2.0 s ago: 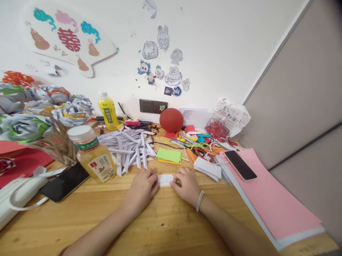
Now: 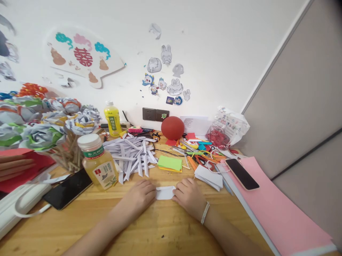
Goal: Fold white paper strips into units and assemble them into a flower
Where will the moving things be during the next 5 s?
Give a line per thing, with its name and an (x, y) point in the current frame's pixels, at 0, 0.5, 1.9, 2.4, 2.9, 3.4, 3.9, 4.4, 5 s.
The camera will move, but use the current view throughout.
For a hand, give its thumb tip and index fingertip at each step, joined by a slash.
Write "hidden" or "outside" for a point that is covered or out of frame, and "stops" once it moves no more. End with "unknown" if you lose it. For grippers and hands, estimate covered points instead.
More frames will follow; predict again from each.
left hand: (158, 194)/(155, 200) (159, 193)/(154, 200) (155, 195)/(157, 194) (155, 196)/(152, 199) (159, 195)/(158, 196) (158, 186)/(154, 190) (170, 216)/(172, 192) (161, 214)/(160, 190) (157, 194)/(160, 192)
right hand: (172, 196)/(176, 195) (173, 192)/(175, 196) (172, 192)/(175, 190) (171, 193)/(170, 193) (170, 192)/(173, 197) (172, 186)/(174, 189) (170, 190)/(168, 185) (174, 198)/(170, 184) (170, 198)/(167, 190)

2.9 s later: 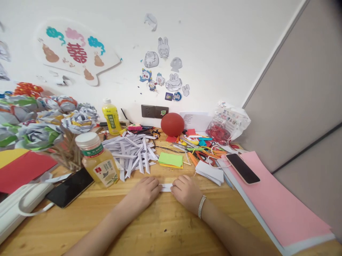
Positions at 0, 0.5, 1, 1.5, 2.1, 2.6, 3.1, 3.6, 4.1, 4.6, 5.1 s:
pile of folded white paper strips: (132, 151) (132, 151) (132, 151) (132, 151) (132, 151) (132, 151) (132, 151) (132, 151) (132, 151) (131, 149) (130, 145)
left hand: (161, 191)/(160, 192) (159, 183)/(156, 186) (173, 211)/(174, 187) (164, 209)/(161, 186) (159, 190)/(161, 188) (155, 190)/(155, 194) (139, 170)/(132, 159) (140, 179)/(141, 174) (143, 180)/(149, 176) (144, 174)/(148, 160) (135, 157)/(143, 144)
right hand: (172, 188)/(174, 192) (174, 182)/(176, 185) (171, 186)/(170, 181) (176, 193)/(171, 180) (172, 194)/(169, 186) (173, 186)/(174, 189) (185, 175)/(181, 168) (207, 174)/(206, 171) (208, 172)/(206, 174) (202, 171)/(202, 172) (202, 172)/(201, 171)

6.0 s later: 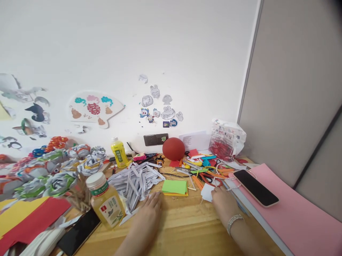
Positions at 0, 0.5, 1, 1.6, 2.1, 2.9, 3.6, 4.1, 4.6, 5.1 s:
white paper piece: (207, 192) (208, 192) (204, 193) (177, 229) (176, 227) (178, 227) (183, 227) (183, 226) (177, 221) (180, 221)
left hand: (155, 205)/(162, 197) (156, 214)/(160, 204) (163, 222)/(166, 211) (169, 236)/(168, 244) outside/(186, 245) outside/(185, 240) outside/(184, 239) outside/(183, 238) (179, 249)/(177, 219) (173, 242)/(175, 215)
right hand: (216, 197)/(213, 197) (219, 197)/(215, 200) (204, 190)/(203, 194) (181, 235)/(185, 236) (182, 229)/(182, 231) (182, 223)/(181, 223) (191, 232)/(187, 212) (193, 236)/(187, 213) (184, 232)/(180, 212) (184, 232)/(179, 214)

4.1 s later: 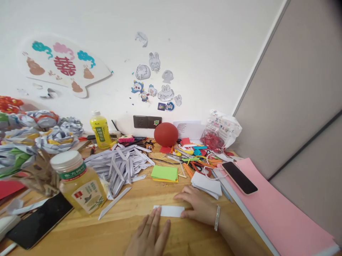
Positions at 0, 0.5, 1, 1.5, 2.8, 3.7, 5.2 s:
white paper piece: (169, 211) (164, 207) (167, 207) (165, 219) (164, 209) (163, 205) (163, 224)
left hand: (163, 252)/(169, 223) (165, 234)/(166, 206) (159, 227)/(163, 201) (163, 216)/(166, 209) (162, 224)/(163, 227) (163, 215)/(162, 221) (160, 240)/(157, 244)
right hand: (179, 221)/(174, 199) (171, 217)/(168, 199) (170, 217)/(167, 201) (164, 224)/(164, 213) (168, 226)/(169, 224) (166, 218)/(170, 214) (166, 247)/(169, 243)

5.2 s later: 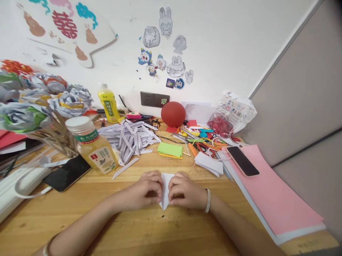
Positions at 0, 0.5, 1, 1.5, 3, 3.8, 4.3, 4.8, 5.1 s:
white paper piece: (166, 189) (167, 182) (168, 180) (168, 180) (169, 182) (164, 179) stops
left hand: (163, 200)/(161, 203) (165, 190)/(164, 192) (168, 187)/(164, 190) (167, 187)/(164, 188) (159, 191)/(163, 191) (161, 189)/(164, 185) (157, 186)/(159, 191) unknown
right hand: (168, 205)/(170, 203) (169, 191)/(172, 191) (169, 190)/(171, 190) (165, 204)/(171, 189) (178, 180)/(176, 171) (167, 193)/(168, 185) (170, 183)/(171, 185) (168, 198)/(167, 186) (170, 187)/(170, 187)

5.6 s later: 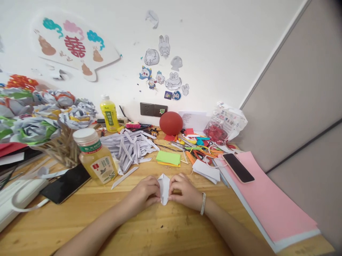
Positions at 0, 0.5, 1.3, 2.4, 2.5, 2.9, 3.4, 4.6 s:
left hand: (164, 198)/(161, 201) (160, 193)/(159, 197) (163, 195)/(160, 195) (161, 195)/(157, 191) (160, 194)/(157, 188) (159, 195)/(163, 176) (160, 198)/(165, 185) (158, 186)/(157, 192)
right hand: (166, 200)/(169, 197) (166, 195)/(169, 194) (163, 201)/(169, 193) (165, 199)/(166, 189) (166, 199)/(166, 188) (168, 193)/(167, 187) (172, 197)/(168, 187) (173, 187)/(173, 190)

